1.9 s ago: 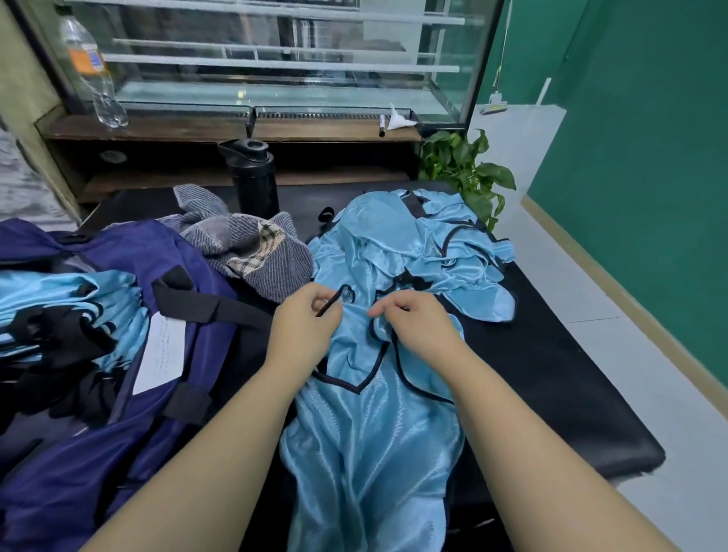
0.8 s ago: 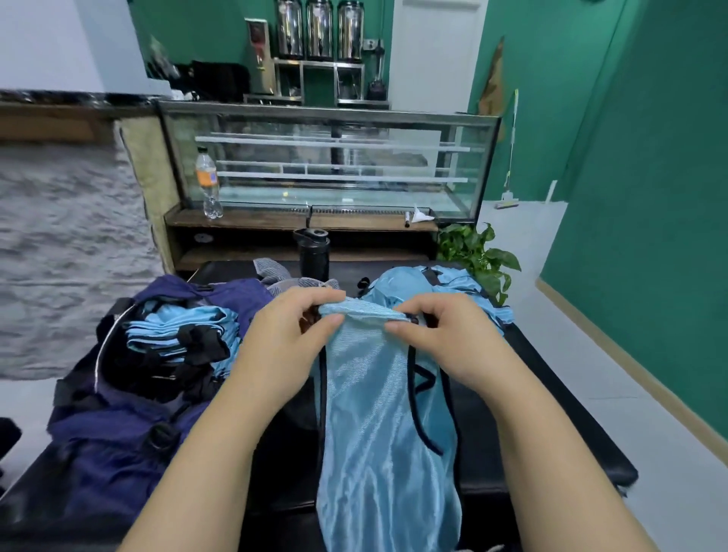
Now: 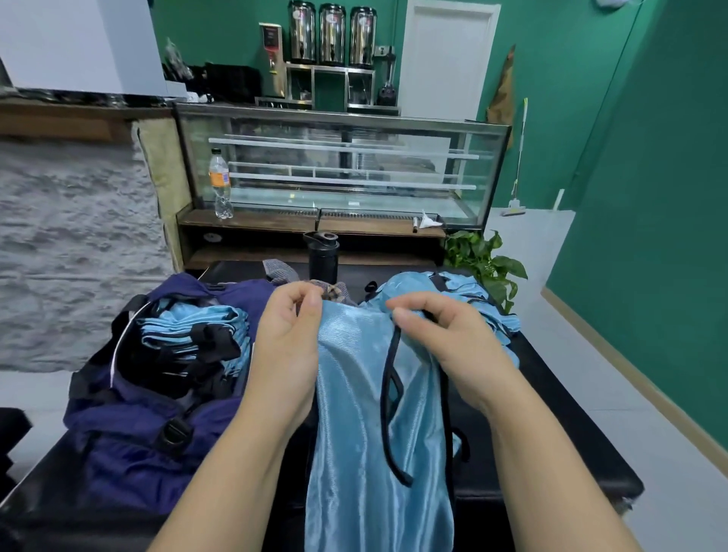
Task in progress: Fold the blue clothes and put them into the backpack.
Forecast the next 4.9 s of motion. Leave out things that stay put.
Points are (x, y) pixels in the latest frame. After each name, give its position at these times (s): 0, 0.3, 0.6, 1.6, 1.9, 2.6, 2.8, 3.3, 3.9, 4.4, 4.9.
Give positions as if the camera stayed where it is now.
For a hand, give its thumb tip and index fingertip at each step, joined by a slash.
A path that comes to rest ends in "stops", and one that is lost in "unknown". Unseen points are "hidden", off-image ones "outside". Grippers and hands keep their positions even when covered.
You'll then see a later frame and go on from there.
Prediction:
light blue vest with black trim: (375, 421) (392, 416) (395, 415) (401, 425) (399, 432) (412, 443) (407, 440) (402, 435) (410, 416) (428, 400) (410, 346)
left hand: (321, 286)/(328, 290) (370, 327)/(369, 329) (383, 332)/(396, 324) (375, 330)/(382, 315) (371, 327)/(381, 330) (366, 317)/(374, 313) (396, 340)/(400, 330) (393, 328)/(392, 339) (402, 342)/(387, 356) (438, 315)/(422, 308) (446, 131)/(428, 142)
right hand: (385, 317)/(384, 312) (429, 335)/(403, 281) (433, 349)/(405, 285) (430, 323)/(419, 293) (432, 324)/(437, 329) (429, 312)/(451, 324) (396, 317)/(416, 327) (400, 321)/(378, 330) (435, 314)/(416, 323) (469, 283)/(447, 294) (492, 176)/(471, 178)

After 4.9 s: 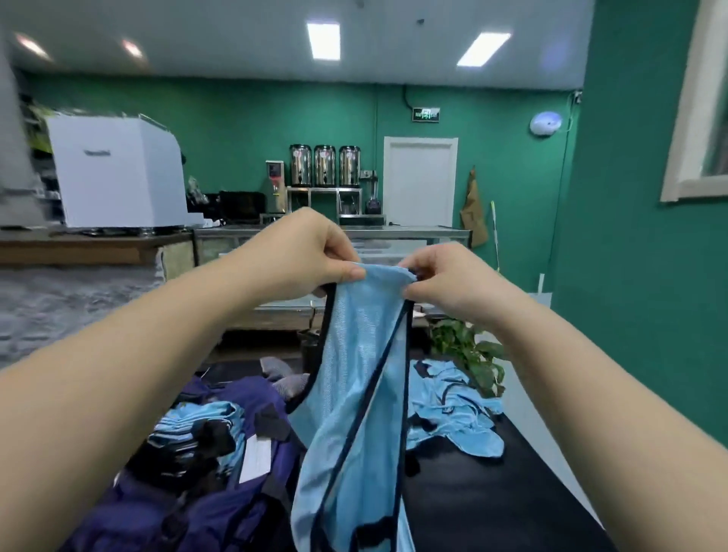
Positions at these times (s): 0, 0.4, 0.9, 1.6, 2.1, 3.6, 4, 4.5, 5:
light blue vest with black trim: (358, 410) (357, 420) (364, 470) (371, 473) (416, 508) (400, 470) (398, 489) (391, 523) (394, 535)
left hand: (369, 269)/(359, 275) (359, 249)/(350, 252) (340, 248)/(343, 277) (344, 412)/(313, 397) (368, 425)/(343, 409) (350, 448)/(362, 428) (341, 463)/(356, 446) (343, 468)/(357, 447) (344, 469)/(356, 448)
right hand: (405, 290)/(389, 293) (415, 237)/(403, 249) (356, 233)/(361, 266) (475, 228)/(464, 242) (525, 247)/(504, 251) (421, 350)/(419, 359) (410, 375)/(413, 383) (401, 478)/(387, 467) (414, 461)/(424, 459)

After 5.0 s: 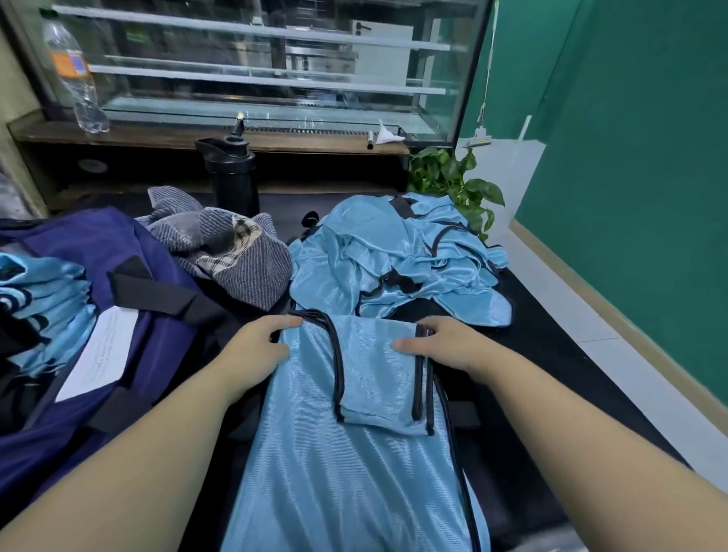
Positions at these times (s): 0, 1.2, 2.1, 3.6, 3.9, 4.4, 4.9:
light blue vest with black trim: (355, 438) (349, 448) (353, 445) (391, 452) (390, 461) (383, 457) (388, 466)
left hand: (280, 352)/(300, 322) (283, 349)/(294, 314) (283, 349)/(296, 318) (300, 373)/(325, 354) (314, 440)/(338, 406) (464, 441)/(457, 384) (430, 410)/(447, 385)
right hand: (390, 343)/(403, 336) (466, 398)/(453, 401) (414, 344)/(429, 325) (455, 366)/(432, 342) (466, 407)/(440, 359) (479, 398)/(488, 399) (437, 400)/(451, 371)

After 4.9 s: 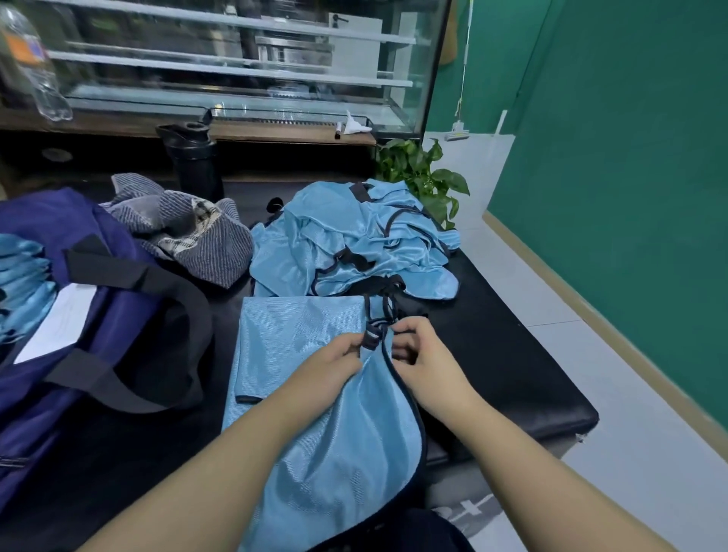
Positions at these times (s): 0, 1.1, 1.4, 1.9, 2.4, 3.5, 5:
light blue vest with black trim: (330, 415) (339, 415) (338, 417) (334, 408) (334, 398) (309, 387) (310, 369)
left hand: (367, 365)/(385, 345) (360, 367)/(385, 340) (384, 388)/(401, 353) (295, 311)/(314, 293) (273, 299)/(266, 300) (230, 405)/(260, 414) (264, 408)/(277, 400)
right hand: (377, 359)/(389, 333) (454, 352)/(449, 336) (455, 357)/(432, 338) (373, 300)/(372, 287) (381, 315)/(378, 310) (357, 430)/(371, 400) (363, 363)/(349, 380)

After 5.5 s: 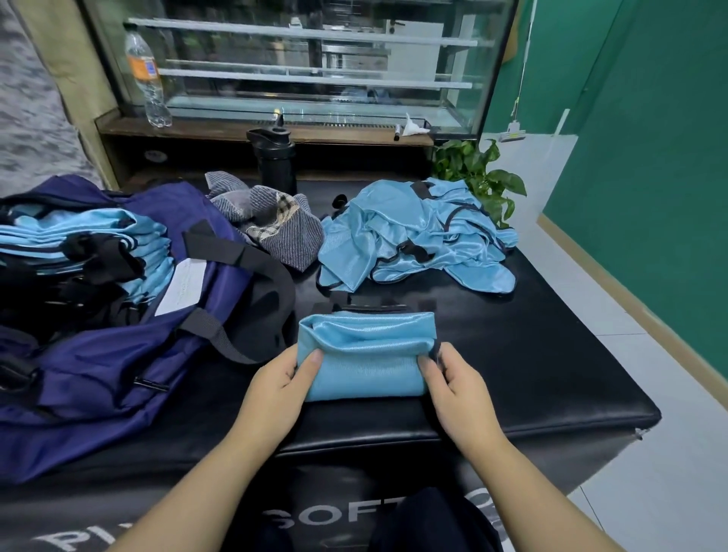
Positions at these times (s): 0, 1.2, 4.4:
light blue vest with black trim: (366, 355) (338, 374) (109, 250)
left hand: (319, 351)/(331, 357) (318, 310)/(313, 303) (76, 210)/(86, 191)
right hand: (421, 355)/(433, 378) (324, 310)/(304, 258) (85, 243)/(81, 204)

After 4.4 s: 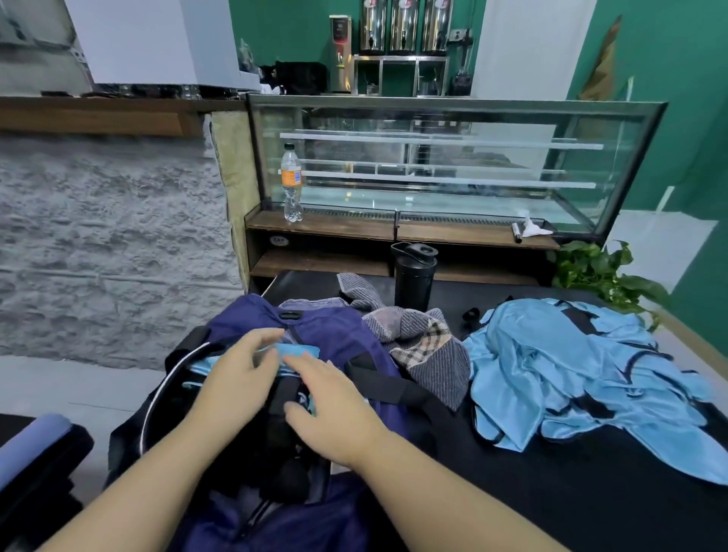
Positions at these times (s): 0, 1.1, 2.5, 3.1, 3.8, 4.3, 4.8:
light blue vest with black trim: (273, 370) (247, 353) stops
light blue vest with black trim: (535, 366) (535, 366) (597, 467) (628, 545) outside outside outside
left hand: (274, 352)/(284, 334) (494, 486)/(482, 428) (462, 512)/(448, 502) outside outside (476, 530)/(450, 496) (560, 539)/outside
right hand: (288, 398)/(283, 350) (553, 402)/(568, 370) outside outside outside (727, 551)/outside outside/(608, 547)

